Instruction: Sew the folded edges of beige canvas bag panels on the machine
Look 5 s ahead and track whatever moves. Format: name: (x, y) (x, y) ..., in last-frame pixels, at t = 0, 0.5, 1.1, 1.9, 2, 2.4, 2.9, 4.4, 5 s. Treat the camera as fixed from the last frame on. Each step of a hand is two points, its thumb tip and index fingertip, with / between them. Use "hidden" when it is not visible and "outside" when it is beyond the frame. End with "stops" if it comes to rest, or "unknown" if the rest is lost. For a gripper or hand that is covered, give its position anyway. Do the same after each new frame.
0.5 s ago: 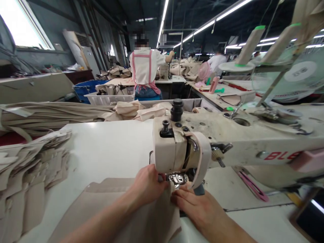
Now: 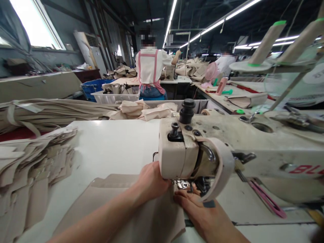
beige canvas bag panel: (124, 209) (122, 211) (123, 216) (124, 214) (124, 215) (125, 218) (124, 221) (140, 236) (137, 228)
right hand: (184, 200)/(171, 201) (184, 199)/(175, 202) (183, 227)/(179, 206) (180, 235)/(174, 242) (179, 238)/outside (183, 236)/outside (190, 241)/(186, 222) (201, 227)/(190, 206) outside/(173, 211)

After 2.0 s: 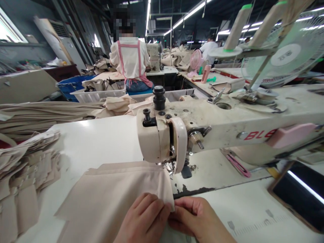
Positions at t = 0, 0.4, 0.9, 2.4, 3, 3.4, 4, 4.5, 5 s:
beige canvas bag panel: (116, 201) (118, 203) (117, 205) (135, 217) (131, 210) (132, 206) (130, 210) (132, 210) (133, 202)
left hand: (169, 216)/(172, 209) (169, 215)/(171, 208) (168, 216)/(173, 210) (144, 186)/(143, 172) (157, 222)/(159, 186) (164, 219)/(160, 184) (165, 225)/(161, 186) (162, 209)/(168, 188) (158, 221)/(170, 184)
right hand: (166, 208)/(165, 215) (170, 206)/(168, 215) (178, 210)/(175, 197) (186, 198)/(177, 184) (168, 218)/(164, 190) (168, 198)/(164, 196) (171, 214)/(159, 196) (167, 206)/(158, 194) (167, 188)/(164, 194)

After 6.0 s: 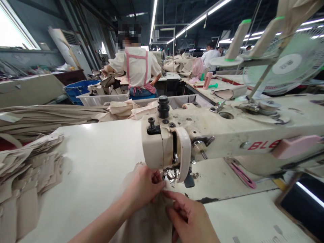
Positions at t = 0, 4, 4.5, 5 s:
beige canvas bag panel: (142, 213) (131, 171) (122, 204) (122, 197)
left hand: (161, 182)/(160, 186) (144, 178)/(148, 178) (156, 208)/(167, 190) (168, 185)/(168, 189)
right hand: (166, 209)/(160, 196) (185, 207)/(175, 187) (173, 204)/(167, 194) (169, 193)/(166, 194)

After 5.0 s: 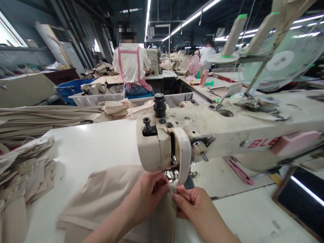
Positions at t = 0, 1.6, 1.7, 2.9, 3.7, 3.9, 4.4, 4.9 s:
beige canvas bag panel: (119, 202) (110, 195) (111, 196) (112, 182) (109, 186) stops
left hand: (167, 186)/(167, 191) (160, 185)/(157, 179) (165, 211)/(168, 197) (157, 186)/(164, 186) (157, 183)/(163, 189) (158, 183)/(163, 188) (158, 183)/(163, 189) (157, 183)/(163, 185)
right hand: (168, 195)/(165, 196) (178, 203)/(164, 196) (181, 207)/(170, 204) (183, 204)/(164, 189) (185, 202)/(165, 185) (184, 201)/(165, 184) stops

